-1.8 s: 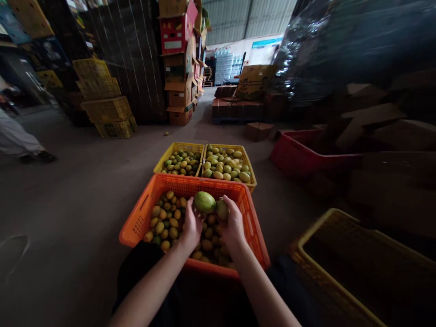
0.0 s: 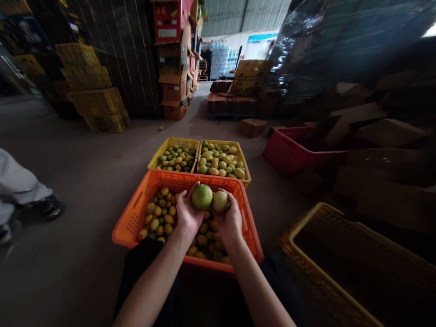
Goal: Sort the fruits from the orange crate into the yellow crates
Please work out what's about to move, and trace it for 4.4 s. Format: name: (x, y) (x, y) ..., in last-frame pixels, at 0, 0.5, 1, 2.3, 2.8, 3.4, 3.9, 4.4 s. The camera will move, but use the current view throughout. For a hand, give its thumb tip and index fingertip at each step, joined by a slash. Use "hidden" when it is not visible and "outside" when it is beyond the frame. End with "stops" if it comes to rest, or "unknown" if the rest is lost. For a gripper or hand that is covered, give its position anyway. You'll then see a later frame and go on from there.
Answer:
pale yellow-green fruit: (219, 202) (217, 203) (218, 204) hidden hidden (215, 204) (211, 205) hidden
large green fruit: (202, 197) (199, 196) (202, 195) (199, 209) (199, 209) (196, 202) (194, 201) (196, 208)
left hand: (188, 190)/(197, 182) (187, 192)/(194, 185) (192, 191)/(197, 185) (196, 196)/(202, 196) (197, 195)/(204, 191) (190, 192)/(196, 186) (187, 193)/(191, 192) (187, 196)/(195, 191)

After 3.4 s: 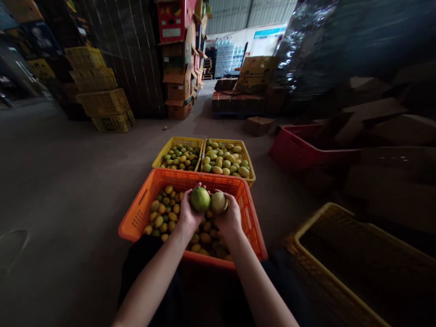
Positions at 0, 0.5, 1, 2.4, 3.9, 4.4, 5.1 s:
pale yellow-green fruit: (218, 202) (214, 203) hidden (200, 193) (193, 192) stops
large green fruit: (200, 199) (198, 198) (199, 205) (217, 198) (214, 190) stops
left hand: (194, 189)/(199, 184) (190, 190)/(195, 190) (191, 193)/(198, 189) (194, 186)/(203, 184) (198, 201)/(189, 184) (185, 189)/(184, 180) (193, 190)/(193, 182)
right hand: (223, 193)/(220, 191) (219, 192)/(218, 194) (210, 192)/(208, 188) (226, 185)/(212, 192) (207, 201)/(216, 180) (221, 193)/(217, 181) (212, 193)/(213, 183)

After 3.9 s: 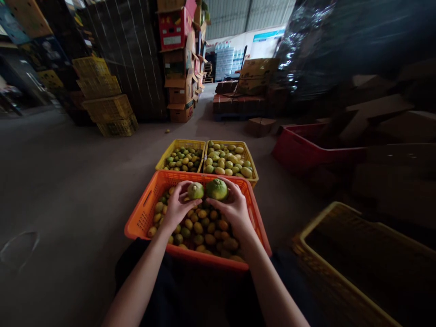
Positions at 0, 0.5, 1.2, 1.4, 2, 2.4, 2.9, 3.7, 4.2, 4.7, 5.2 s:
left hand: (201, 200)/(191, 184) (188, 189)/(187, 180) (196, 189)/(195, 182) (194, 189)/(195, 184) (188, 186)/(188, 180) (193, 188)/(194, 185) (189, 189)/(190, 184) (194, 191)/(194, 187) (206, 202)/(198, 181) (203, 198)/(194, 180) (184, 182)/(200, 190)
right hand: (209, 199)/(218, 180) (223, 191)/(219, 180) (214, 192)/(215, 183) (218, 188)/(214, 185) (226, 187)/(220, 183) (219, 189)/(216, 183) (223, 187)/(219, 185) (229, 184)/(224, 184) (215, 196)/(224, 178) (211, 199)/(221, 179) (229, 182)/(215, 189)

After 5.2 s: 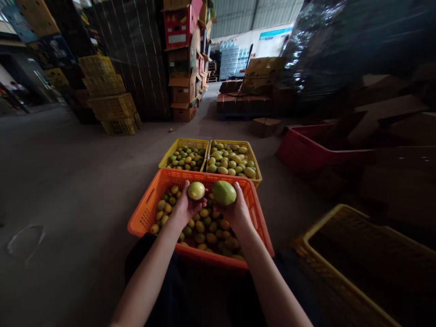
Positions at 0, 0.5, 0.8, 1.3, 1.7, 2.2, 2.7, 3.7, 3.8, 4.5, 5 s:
pale yellow-green fruit: (196, 191) (202, 191) (204, 185) (208, 182) (208, 182) (199, 193) (199, 194) (198, 195) stops
large green fruit: (224, 193) (221, 192) (225, 188) (233, 185) (231, 185) (238, 195) (235, 199) (233, 198) (233, 198) (229, 198) (228, 198)
left hand: (189, 179)/(204, 188) (193, 180)/(207, 192) (199, 180)/(201, 178) (208, 183)/(204, 177) (209, 184)/(203, 177) (196, 184)/(203, 180) (194, 187)/(198, 183) unknown
right hand: (234, 181)/(220, 187) (231, 183)/(216, 190) (230, 183)/(228, 183) (232, 185)/(239, 181) (224, 190)/(236, 180) (245, 186)/(233, 184) (241, 190)/(233, 184) (241, 190)/(236, 184) (241, 190)/(235, 184) (236, 189)/(230, 182) (234, 188)/(229, 182)

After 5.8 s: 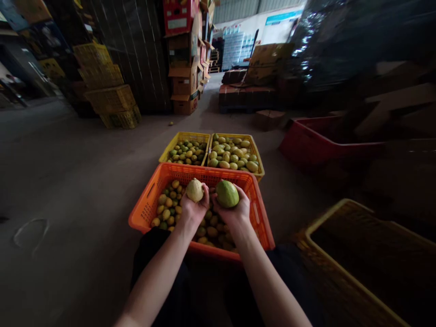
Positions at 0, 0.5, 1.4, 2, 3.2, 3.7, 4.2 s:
pale yellow-green fruit: (195, 191) (198, 187) (222, 238) hidden hidden hidden hidden
large green fruit: (227, 193) (225, 192) (253, 194) (255, 194) (233, 197) (223, 152) (221, 156)
left hand: (194, 187)/(196, 181) (193, 183)/(201, 178) (229, 226)/(229, 237) (205, 194)/(212, 201) (209, 226)/(206, 223) (208, 216)/(205, 209) (206, 212)/(202, 208)
right hand: (231, 185)/(228, 183) (231, 187)/(227, 184) (261, 185)/(257, 179) (261, 184)/(257, 178) (239, 181)/(234, 181) (221, 149)/(222, 146) (223, 170)/(219, 165)

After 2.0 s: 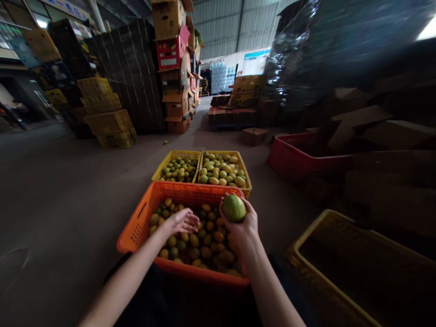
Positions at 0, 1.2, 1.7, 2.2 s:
large green fruit: (234, 208) (220, 212) (211, 168) (210, 173)
left hand: (191, 210)/(197, 217) (194, 243)/(193, 241) (195, 234)/(193, 226) (193, 229)/(190, 225)
right hand: (237, 199)/(234, 193) (224, 197)/(219, 196) (208, 166)/(209, 163) (212, 186)/(208, 182)

